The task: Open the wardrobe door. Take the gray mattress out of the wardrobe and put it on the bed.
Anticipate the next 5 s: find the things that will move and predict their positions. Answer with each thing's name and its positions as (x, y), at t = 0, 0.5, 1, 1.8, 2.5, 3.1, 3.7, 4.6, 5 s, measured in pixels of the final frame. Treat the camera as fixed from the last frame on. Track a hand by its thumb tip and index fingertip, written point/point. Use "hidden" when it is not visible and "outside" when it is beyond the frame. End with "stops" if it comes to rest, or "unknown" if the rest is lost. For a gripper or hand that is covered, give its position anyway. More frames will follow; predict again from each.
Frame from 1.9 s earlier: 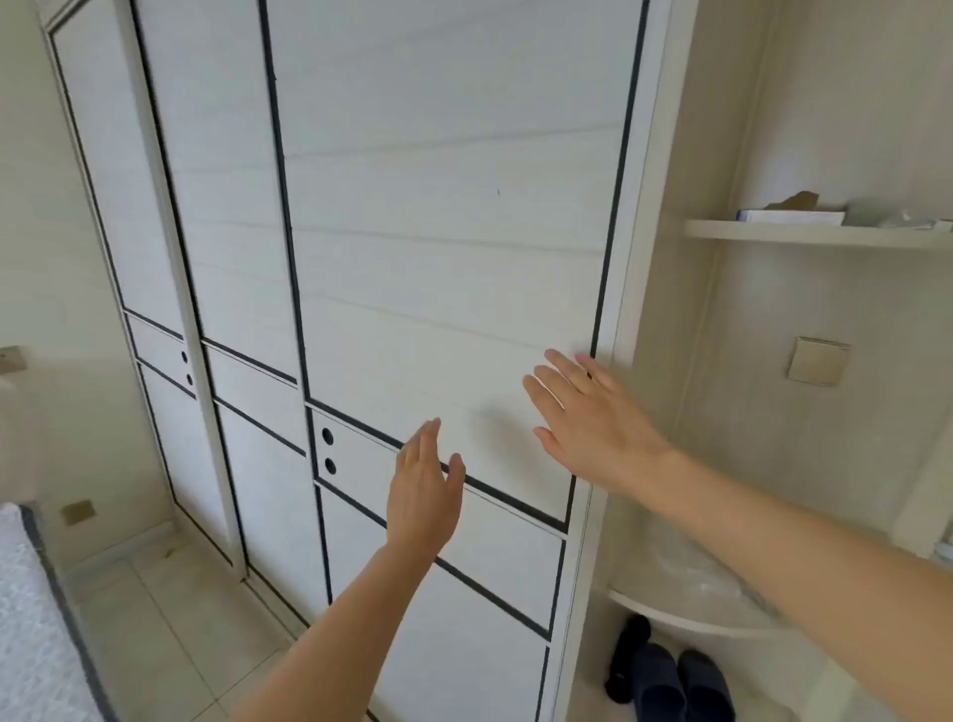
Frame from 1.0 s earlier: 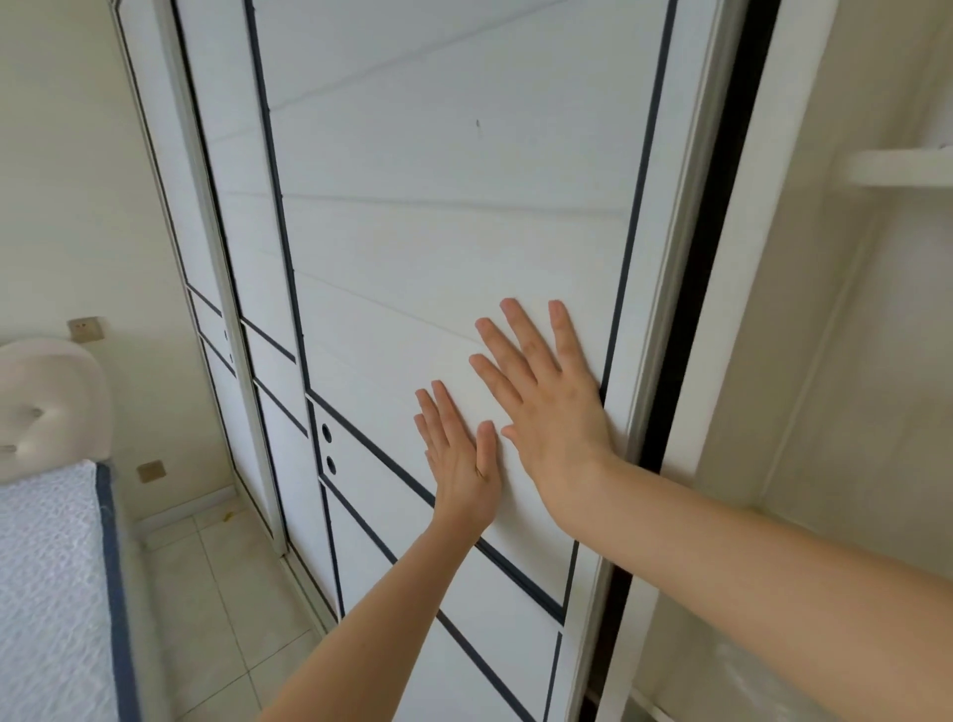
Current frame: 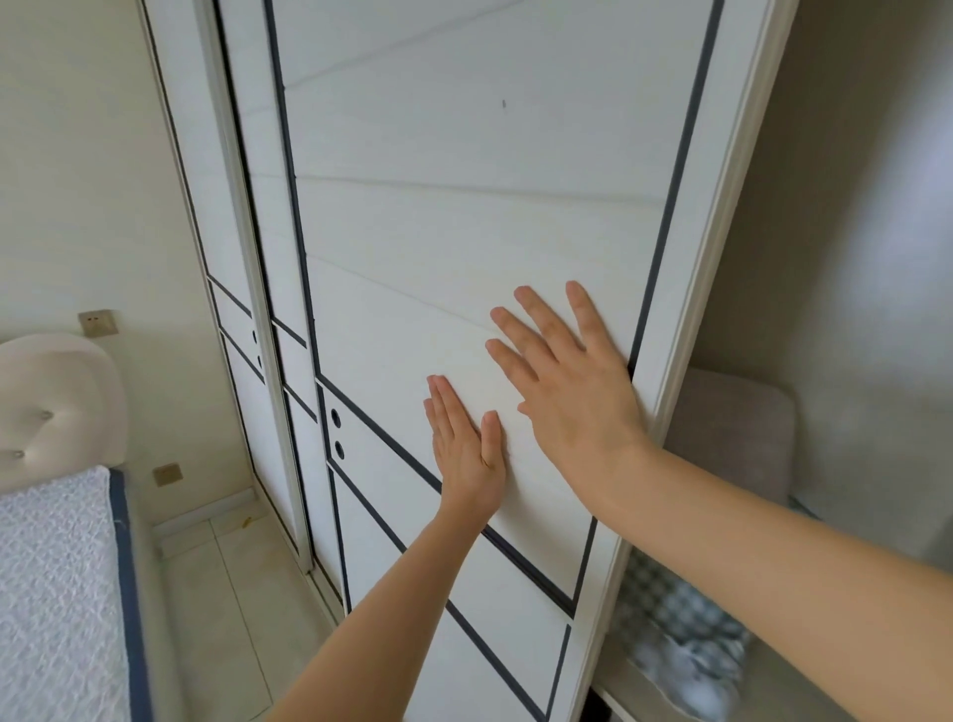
white sliding wardrobe door: (454, 305) (381, 272) (342, 258) (320, 254) (365, 399) stops
gray mattress pad with quilted patch: (730, 439) (730, 439) (730, 439) (730, 439) (730, 439) (730, 439) (560, 413) (558, 416) (559, 425)
left hand: (488, 407)/(439, 377) (406, 361)/(379, 340) (356, 337)/(339, 317) (328, 324)/(315, 306) (306, 314)/(315, 301) (455, 393)/(469, 391) (563, 426)/(558, 400) (551, 416)/(531, 390) (540, 375)/(539, 371)
right hand: (507, 402)/(479, 324) (418, 356)/(394, 292) (362, 329)/(337, 276) (331, 311)/(310, 261) (314, 291)/(318, 279) (561, 398)/(559, 385) (609, 387)/(624, 371) (569, 354)/(586, 354) (580, 347)/(589, 346)

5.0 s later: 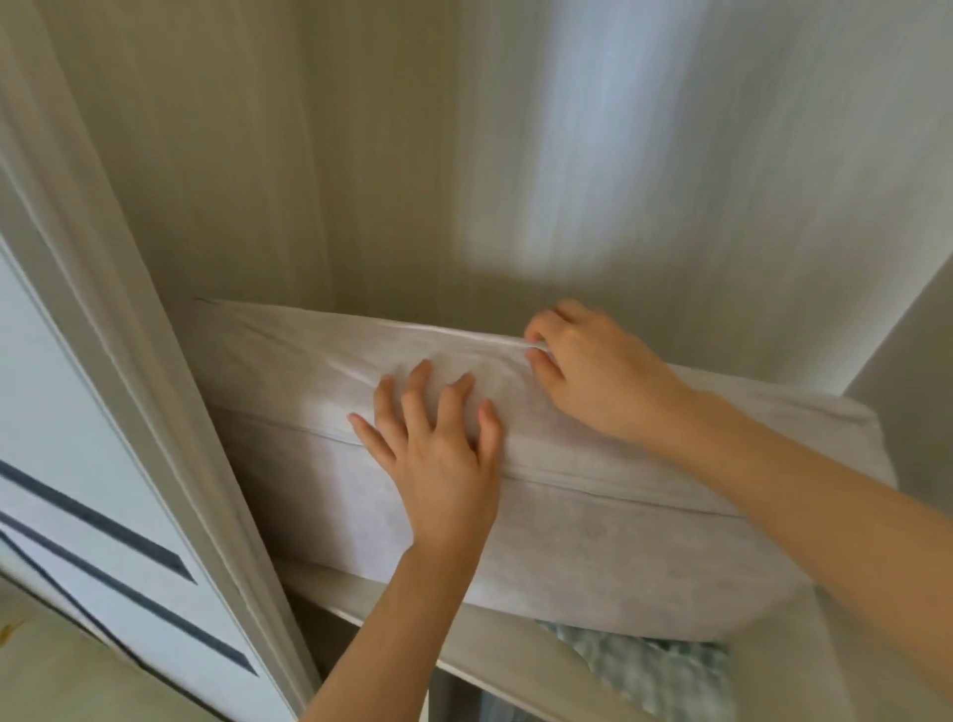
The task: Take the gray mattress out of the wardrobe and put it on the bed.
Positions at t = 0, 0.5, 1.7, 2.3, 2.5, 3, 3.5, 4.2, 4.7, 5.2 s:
gray mattress pad with quilted patch: (529, 476) (551, 511) outside hidden hidden hidden outside hidden hidden hidden
left hand: (480, 403)/(466, 388) (484, 460)/(344, 484) unknown
right hand: (534, 347)/(537, 338) (525, 378)/(559, 403) outside unknown

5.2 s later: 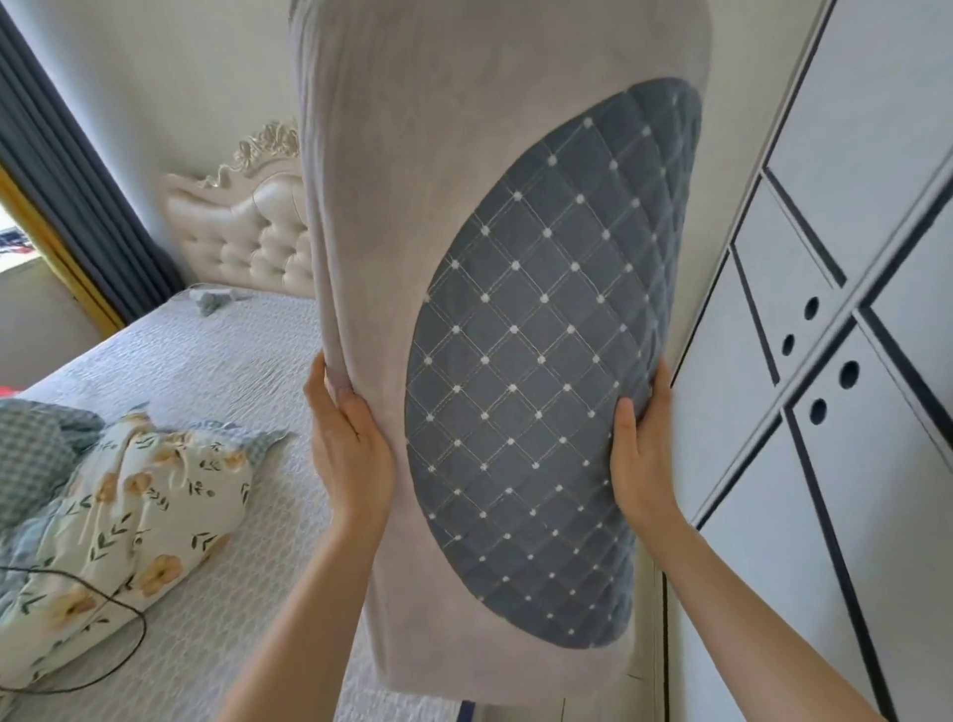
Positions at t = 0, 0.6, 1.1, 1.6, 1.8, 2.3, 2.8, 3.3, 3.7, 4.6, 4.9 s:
gray mattress pad with quilted patch: (506, 365) (493, 342) (483, 331) (457, 331) (432, 338) (412, 371) (445, 417) (453, 434) (446, 406) (444, 390) (437, 379)
left hand: (336, 387)/(321, 354) (444, 289)/(390, 259) (457, 267)/(413, 252) (457, 260)/(414, 262) (434, 266)/(393, 273) (389, 295)/(352, 302) (413, 362)/(381, 372) (433, 370)/(410, 396) (430, 352)/(404, 364) (464, 361)/(457, 368) (470, 349)/(468, 346)
right hand: (629, 393)/(661, 358) (548, 283)/(574, 254) (537, 245)/(550, 226) (513, 233)/(512, 219) (485, 233)/(482, 221) (437, 271)/(438, 266) (434, 325)/(432, 325) (456, 345)/(461, 343) (447, 323)/(448, 320) (478, 337)/(473, 330) (483, 337)/(474, 338)

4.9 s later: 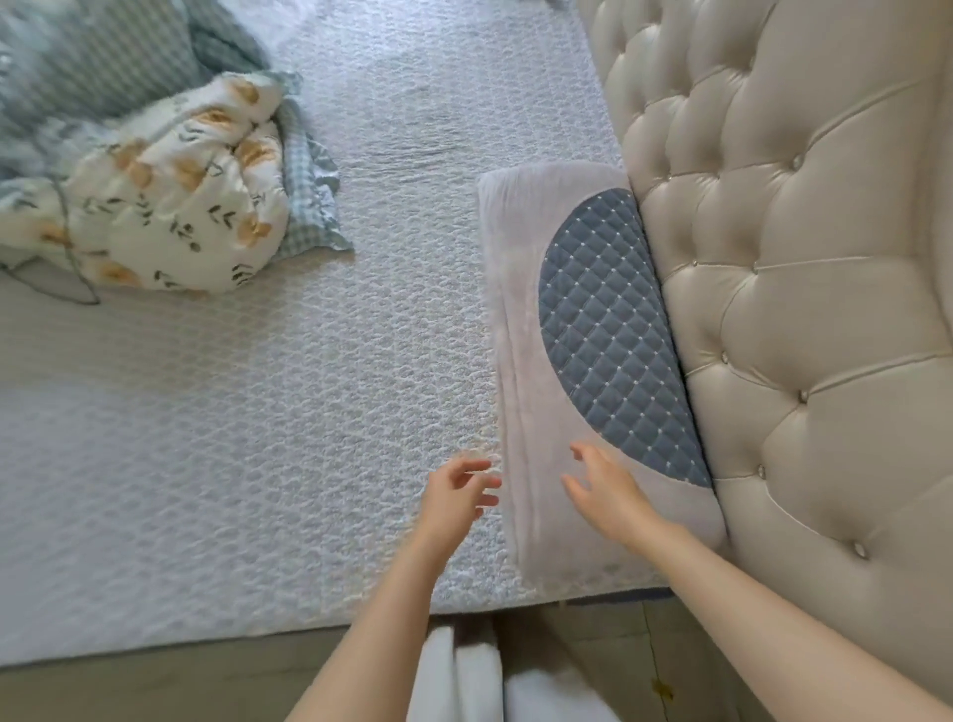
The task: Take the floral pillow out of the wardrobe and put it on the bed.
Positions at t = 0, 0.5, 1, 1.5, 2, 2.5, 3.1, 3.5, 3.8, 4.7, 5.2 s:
left hand: (485, 478)/(493, 468) (249, 720)/(260, 711) outside outside outside outside unknown
right hand: (565, 473)/(573, 444) (349, 624)/(340, 593) outside outside outside outside unknown

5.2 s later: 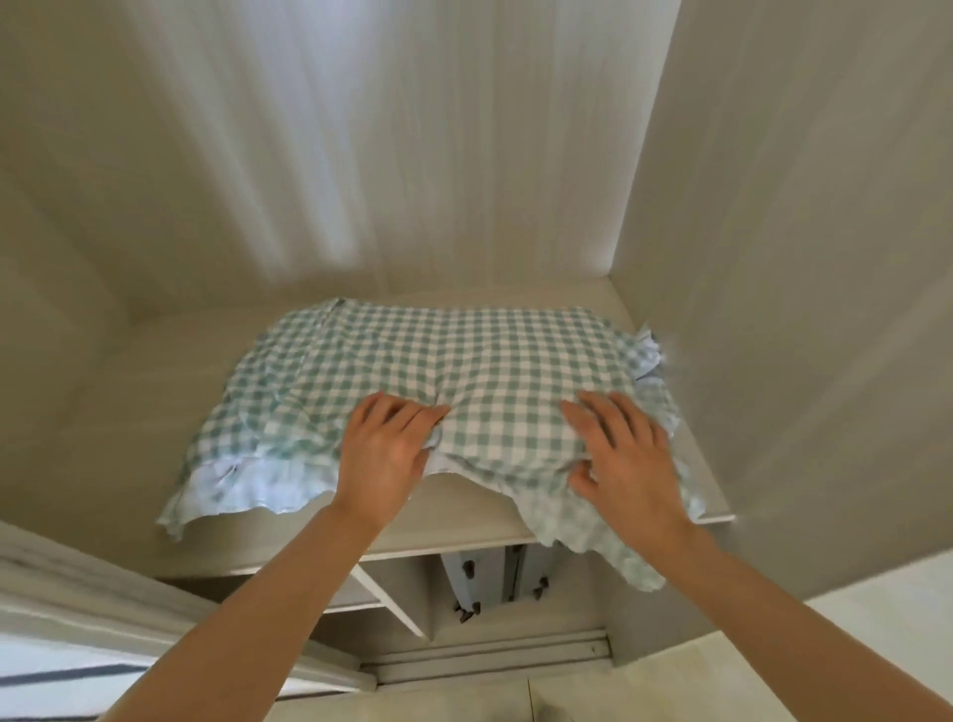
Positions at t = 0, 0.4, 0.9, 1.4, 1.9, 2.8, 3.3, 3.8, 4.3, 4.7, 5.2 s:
floral pillow with green checked back: (439, 395) (459, 388) (441, 351) (441, 337) (452, 301) (445, 534) outside outside outside outside outside
left hand: (416, 447)/(436, 412) (476, 315)/(487, 310) (372, 342)/(338, 290) (433, 435)/(428, 433) (422, 395)/(399, 378) (422, 569)/(317, 553) unknown
right hand: (582, 476)/(573, 412) (521, 385)/(535, 311) (476, 322)/(496, 235) (473, 286)/(463, 224) (494, 238)/(506, 180) (570, 491)/(571, 459) outside outside outside outside outside

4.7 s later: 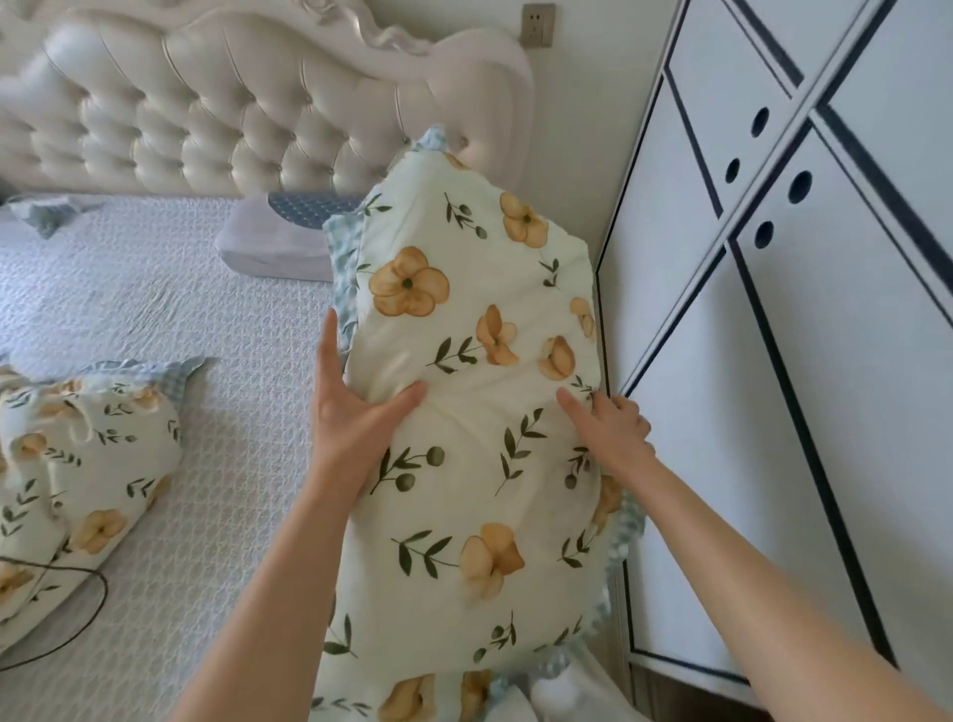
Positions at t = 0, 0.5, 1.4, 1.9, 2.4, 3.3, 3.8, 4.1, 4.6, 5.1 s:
floral pillow with green checked back: (462, 432) (499, 306) (438, 202) (422, 180) (363, 168) (356, 197) (359, 206) (352, 199) (335, 196) (340, 200)
left hand: (429, 382)/(329, 304) (457, 261)/(386, 238) (403, 168)/(354, 164) (394, 168)/(377, 140) (365, 148)/(377, 126) (356, 217)/(306, 223) (356, 215)/(337, 239) (342, 208)/(321, 215) (330, 190)/(311, 231) (368, 204)/(335, 228)
right hand: (561, 388)/(581, 395) (543, 280)/(567, 270) (462, 201)/(470, 166) (452, 151)/(452, 143) (407, 141)/(388, 112) (393, 174)/(391, 160) (383, 170)/(400, 168) (377, 168)/(399, 164) (373, 175)/(377, 163) (384, 168)/(402, 166)

